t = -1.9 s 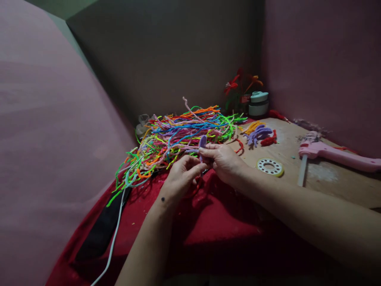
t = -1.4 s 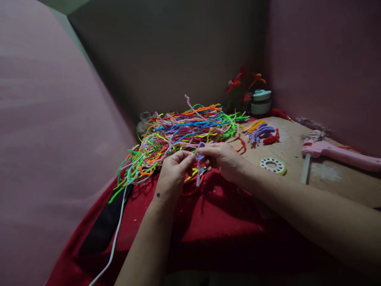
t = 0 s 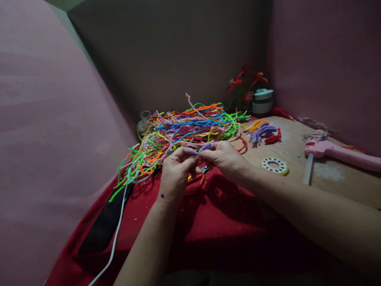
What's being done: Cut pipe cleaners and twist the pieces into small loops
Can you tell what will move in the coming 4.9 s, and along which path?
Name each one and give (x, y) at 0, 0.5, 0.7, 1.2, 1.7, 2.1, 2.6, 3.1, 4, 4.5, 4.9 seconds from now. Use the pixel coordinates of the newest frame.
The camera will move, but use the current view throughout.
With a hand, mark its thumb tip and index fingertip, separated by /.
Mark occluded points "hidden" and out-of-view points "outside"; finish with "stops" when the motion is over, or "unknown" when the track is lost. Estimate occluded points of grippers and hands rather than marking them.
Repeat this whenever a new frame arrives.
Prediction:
purple pipe cleaner loop: (198, 152) (199, 152) (199, 153) (207, 151) (197, 156) (204, 151) (204, 144) (205, 144) (190, 152) (191, 156) (201, 163)
left hand: (201, 156)/(197, 156) (196, 153)/(198, 157) (198, 158)/(197, 167) (199, 161)/(199, 166) (192, 152)/(201, 164) (200, 163)/(203, 167) (201, 157)/(204, 163) (210, 165)/(208, 170) (197, 154)/(196, 159) (196, 153)/(194, 159) (205, 162)/(204, 168)
right hand: (201, 157)/(200, 160) (200, 154)/(202, 158) (201, 156)/(199, 160) (206, 159)/(214, 159) (198, 160)/(197, 162) (202, 158)/(206, 161) (199, 151)/(201, 152) (196, 147)/(201, 152) (190, 165)/(201, 171) (191, 155)/(197, 168) (197, 152)/(199, 155)

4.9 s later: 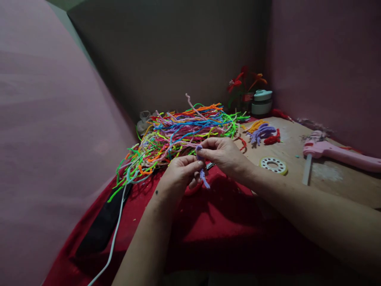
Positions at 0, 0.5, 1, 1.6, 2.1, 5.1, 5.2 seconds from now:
purple pipe cleaner loop: (201, 163) (202, 160) (202, 155) (205, 150) (205, 147) (260, 126) (261, 128)
left hand: (205, 162)/(204, 168) (207, 163)/(202, 167) (206, 164)/(201, 167) (207, 163)/(205, 169) (205, 161)/(203, 170) (254, 138)/(248, 143) (251, 141)/(246, 146)
right hand: (197, 152)/(199, 155) (199, 145)/(205, 147) (198, 147)/(201, 149) (197, 147)/(204, 150) (197, 150)/(203, 151) (202, 243)/(201, 230) (209, 245)/(202, 234)

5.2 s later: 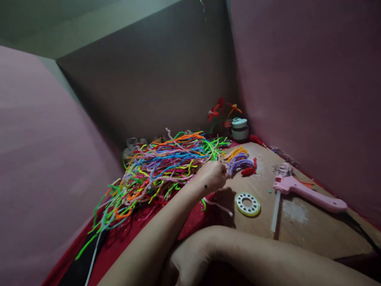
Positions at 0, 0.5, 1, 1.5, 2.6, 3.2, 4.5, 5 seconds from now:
left hand: (229, 176)/(225, 182) (181, 172)/(183, 176) (153, 170)/(157, 168) (147, 174)/(151, 174) (165, 174)/(168, 162) (166, 179)/(169, 166) (163, 175)/(165, 171) (162, 177)/(164, 167)
right hand: outside outside outside outside outside outside (179, 164)/(174, 161) (175, 167)/(172, 169)

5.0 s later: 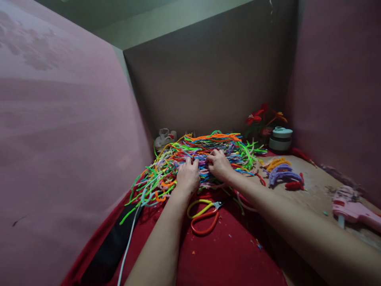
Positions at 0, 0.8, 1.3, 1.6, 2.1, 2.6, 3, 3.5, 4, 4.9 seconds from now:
left hand: (196, 169)/(198, 160) (198, 167)/(197, 157) (159, 162)/(156, 155) (168, 175)/(164, 172) (170, 179)/(166, 175) (167, 159)/(167, 155) (184, 157)/(185, 156) (199, 177)/(195, 167) (199, 180)/(197, 179) (177, 158)/(175, 152)
right hand: (210, 162)/(205, 163) (207, 184)/(201, 157) (208, 164)/(204, 152) (209, 168)/(203, 154) (208, 172)/(202, 157) (214, 161)/(204, 155) (212, 152)/(210, 152) (212, 153)/(211, 152) (212, 155)/(211, 155) (205, 160)/(205, 153)

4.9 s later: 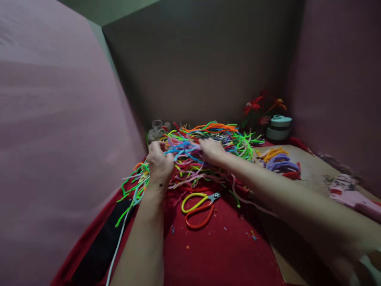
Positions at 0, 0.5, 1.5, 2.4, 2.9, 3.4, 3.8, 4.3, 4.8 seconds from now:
left hand: (170, 151)/(167, 144) (189, 164)/(193, 155) (188, 164)/(193, 154) (189, 165)/(193, 157) (190, 165)/(192, 166) (195, 166)/(190, 156) (193, 162)/(188, 147) (195, 158)/(188, 138) (197, 168)/(196, 152)
right hand: (199, 152)/(199, 145) (196, 171)/(195, 159) (197, 174)/(196, 161) (210, 124)/(209, 111) (201, 155)/(197, 151) (200, 169)/(197, 165) (201, 164)/(197, 153) (202, 129)/(197, 124) (199, 129)/(189, 120)

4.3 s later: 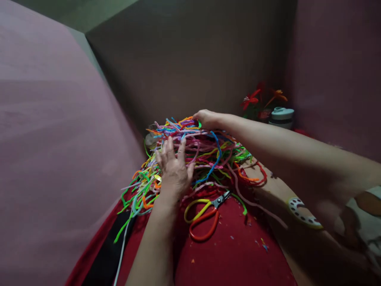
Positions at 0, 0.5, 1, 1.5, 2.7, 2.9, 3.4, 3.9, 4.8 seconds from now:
left hand: (194, 162)/(185, 141) (198, 172)/(196, 155) (182, 163)/(186, 155) (187, 169)/(189, 161) (168, 157)/(172, 154) (179, 150)/(174, 142) (179, 159)/(184, 155) (176, 157)/(180, 153) (187, 159)/(185, 150)
right hand: (199, 129)/(194, 125) (196, 131)/(185, 122) (203, 135)/(193, 126) (205, 162)/(195, 137) (219, 186)/(211, 180) (218, 180)/(214, 178) (220, 188)/(214, 185) (211, 152)/(205, 151) (242, 125)/(244, 130)

